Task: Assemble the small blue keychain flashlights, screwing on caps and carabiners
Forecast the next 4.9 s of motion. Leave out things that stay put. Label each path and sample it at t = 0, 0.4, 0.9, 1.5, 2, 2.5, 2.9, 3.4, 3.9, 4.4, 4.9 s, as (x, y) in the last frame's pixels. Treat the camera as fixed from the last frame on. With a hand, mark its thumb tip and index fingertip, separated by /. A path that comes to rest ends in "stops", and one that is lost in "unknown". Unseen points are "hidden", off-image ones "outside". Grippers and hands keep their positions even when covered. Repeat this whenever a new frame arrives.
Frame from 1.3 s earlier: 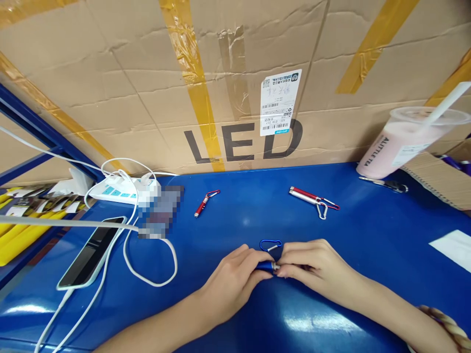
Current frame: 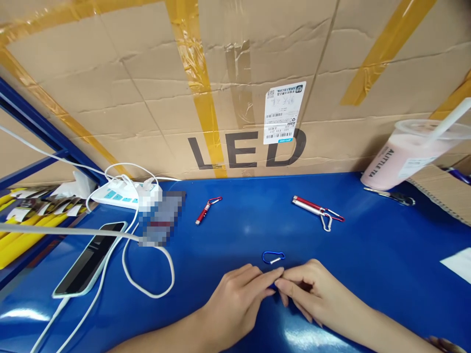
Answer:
blue keychain flashlight: (274, 285) (267, 280) (265, 269) (269, 276) (270, 281) (273, 290) (270, 285) (267, 277) stops
left hand: (269, 286)/(285, 271) (270, 282)/(283, 280) (266, 274)/(276, 268) (268, 278)/(277, 279) (270, 284)/(278, 280) (269, 288)/(273, 301) (268, 284)/(282, 279) (265, 282)/(277, 271) (266, 284)/(277, 278) stops
right hand: (269, 277)/(288, 309) (269, 271)/(282, 300) (278, 269)/(271, 259) (281, 278)/(276, 271) (286, 279)/(281, 282) (275, 292)/(285, 292) (272, 295)/(289, 295) (279, 279)/(277, 274) (281, 283)/(275, 283) stops

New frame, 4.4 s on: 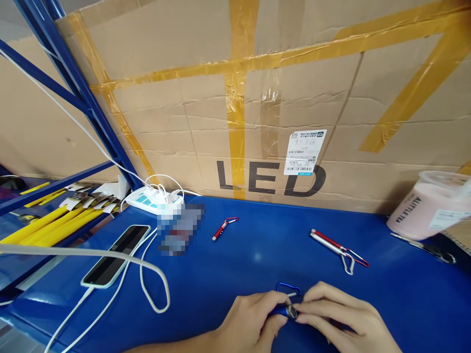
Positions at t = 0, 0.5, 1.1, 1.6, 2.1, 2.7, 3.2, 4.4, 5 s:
blue keychain flashlight: (283, 310) (283, 312) (285, 313) (284, 311) (287, 326) (290, 333) (288, 326) (286, 312) (292, 327)
left hand: (280, 317)/(293, 314) (281, 315)/(294, 313) (285, 318)/(295, 318) (282, 317)/(291, 313) (294, 330)/(280, 327) (294, 334)/(282, 330) (292, 322)/(284, 335) (285, 314)/(296, 321) (291, 326)/(300, 331)
right hand: (298, 314)/(291, 316) (299, 314)/(293, 315) (297, 313)/(293, 313) (291, 310)/(290, 311) (295, 323)/(296, 327) (292, 330)/(295, 336) (289, 315)/(295, 332) (296, 313)/(293, 314) (292, 329)/(299, 330)

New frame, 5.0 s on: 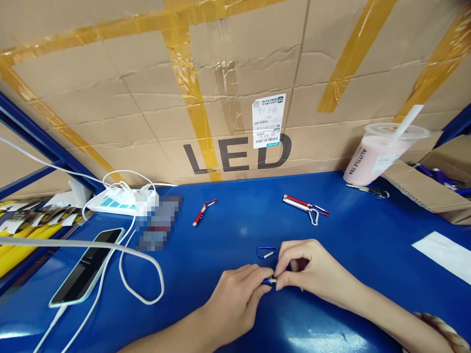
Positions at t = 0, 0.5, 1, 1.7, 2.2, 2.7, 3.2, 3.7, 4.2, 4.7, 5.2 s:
blue keychain flashlight: (268, 281) (267, 280) (265, 278) (266, 277) (267, 281) (266, 281) (266, 280) (264, 274) (261, 269) (248, 256) (242, 258)
blue carabiner: (266, 252) (266, 252) (266, 252) (266, 252) (266, 252) (266, 252) (266, 252) (266, 252) (266, 252) (266, 251) (262, 268)
left hand: (267, 281)/(275, 283) (268, 283)/(275, 284) (265, 278)/(274, 280) (266, 279)/(276, 282) (266, 281)/(273, 284) (265, 280)/(271, 287) (262, 279)/(272, 279) (268, 272)/(273, 270) (260, 270)/(270, 270) (251, 253)/(256, 271) (256, 258)/(247, 266)
right hand: (269, 283)/(275, 281) (265, 280)/(274, 279) (266, 279)/(269, 279) (267, 280)/(274, 278) (267, 284)/(280, 284) (266, 275)/(275, 295) (265, 270)/(278, 298) (264, 265)/(278, 291) (264, 263)/(271, 287) (272, 259)/(265, 255) (265, 265)/(264, 272)

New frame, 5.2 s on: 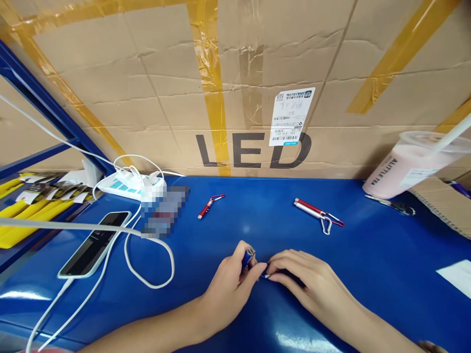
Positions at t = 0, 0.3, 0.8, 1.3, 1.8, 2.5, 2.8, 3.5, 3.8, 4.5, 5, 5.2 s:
blue keychain flashlight: (247, 258) (247, 262) (249, 267) (250, 269) (255, 264) (262, 268) (257, 263) (269, 251) (293, 218) (301, 210) (307, 212) (307, 212)
blue carabiner: (268, 272) (268, 272) (268, 276) (269, 278) (277, 257) (275, 261) (273, 257) (294, 252) (318, 231) (325, 225) (325, 229) (325, 229)
red keychain flashlight with carabiner: (205, 208) (205, 208) (205, 208) (205, 208) (205, 208) (205, 208) (205, 208) (205, 208) (205, 208) (220, 220) (266, 265) (269, 269)
left hand: (262, 261)/(252, 268) (259, 260)/(251, 272) (260, 266)/(254, 279) (262, 270)/(253, 282) (266, 270)/(260, 279) (262, 268)/(263, 285) (261, 263)/(264, 261) (247, 245)/(251, 230) (223, 223)/(220, 211) (217, 224)/(225, 218) (258, 264)/(271, 260) (268, 269)/(277, 268)
right hand: (273, 270)/(269, 276) (273, 280)/(263, 263) (273, 281)/(263, 276) (272, 280)/(264, 278) (283, 261)/(271, 256) (283, 271)/(267, 256) (278, 267)/(262, 248) (280, 252)/(275, 251) (310, 231)/(301, 231) (314, 225)/(310, 220) (267, 273)/(258, 250) (267, 272)/(253, 255)

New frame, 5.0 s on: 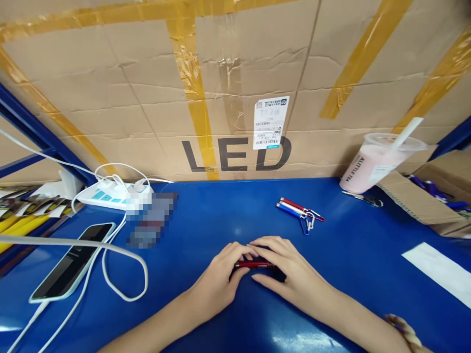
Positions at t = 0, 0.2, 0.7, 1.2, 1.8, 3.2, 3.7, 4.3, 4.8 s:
blue keychain flashlight: (288, 210) (288, 210) (288, 210) (288, 210) (284, 229) (235, 243) (231, 242) (229, 250) (231, 258)
blue carabiner: (304, 226) (304, 226) (304, 226) hidden hidden (353, 246) (306, 245) (271, 236) (253, 256)
red keychain flashlight with carabiner: (252, 264) (254, 267) (260, 245) (262, 250) (210, 213) (208, 219) stops
left hand: (245, 264)/(258, 259) (254, 268)/(263, 266) (246, 254)/(251, 246) (255, 277)/(265, 261) (231, 244)/(225, 221) (241, 244)/(238, 244) (240, 244)/(237, 245) (246, 253)/(240, 255) (250, 261)/(237, 270)
right hand: (255, 272)/(245, 250) (254, 272)/(241, 256) (266, 249)/(251, 240) (286, 226)/(282, 209) (283, 227)/(282, 226) (355, 249)/(352, 240) (310, 248)/(302, 239) (281, 236)/(276, 238) (263, 256)/(250, 251)

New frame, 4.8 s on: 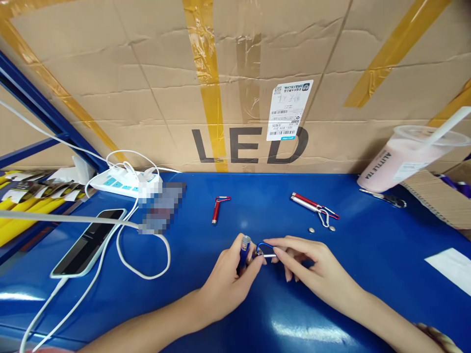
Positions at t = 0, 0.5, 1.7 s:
blue carabiner: (266, 250) (266, 260) (267, 259)
left hand: (262, 255)/(247, 263) (259, 256)/(252, 266) (269, 263)/(254, 269)
right hand: (275, 251)/(261, 245) (270, 266)/(254, 244) (276, 265)/(262, 266)

